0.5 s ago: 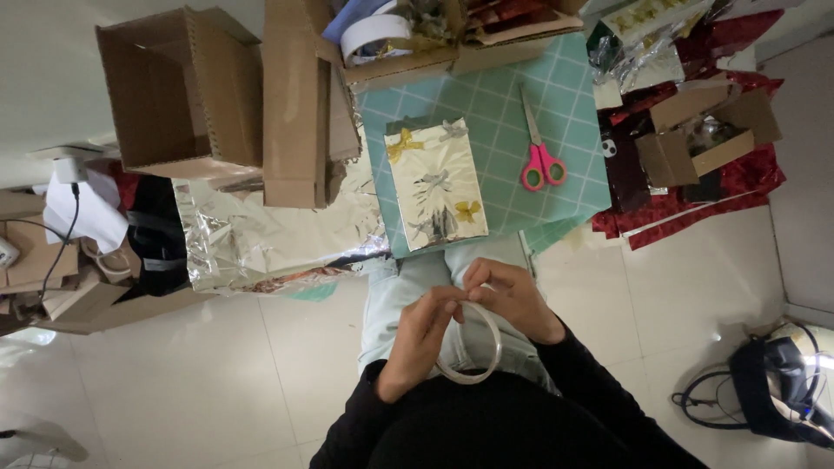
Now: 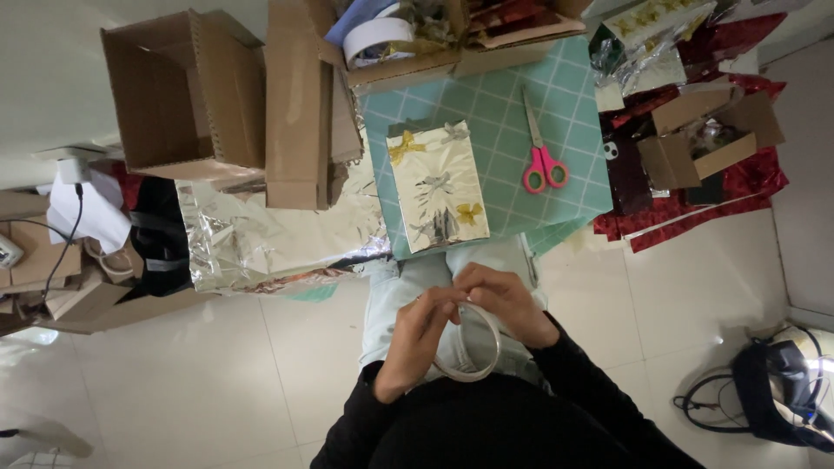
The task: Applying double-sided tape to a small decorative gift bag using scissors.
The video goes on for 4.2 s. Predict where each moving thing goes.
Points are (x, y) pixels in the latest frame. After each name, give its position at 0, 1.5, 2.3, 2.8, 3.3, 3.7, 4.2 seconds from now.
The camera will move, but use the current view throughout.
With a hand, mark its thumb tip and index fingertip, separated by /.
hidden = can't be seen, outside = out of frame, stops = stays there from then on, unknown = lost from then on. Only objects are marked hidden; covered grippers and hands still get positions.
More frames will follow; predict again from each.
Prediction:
thin white tape roll: (467, 341) (473, 348) (466, 338) (458, 333) (464, 331) (449, 313) (457, 300)
left hand: (450, 304)/(465, 298) (458, 304)/(466, 281) (449, 298)/(460, 282) (467, 306)/(462, 291) (458, 295)/(460, 292) (433, 270)/(442, 268) (431, 256)/(442, 263)
right hand: (467, 293)/(457, 301) (466, 290)/(461, 306) (473, 288)/(473, 293) (452, 290)/(460, 290) (470, 274)/(465, 283) (460, 311)/(469, 330) (474, 304)/(470, 321)

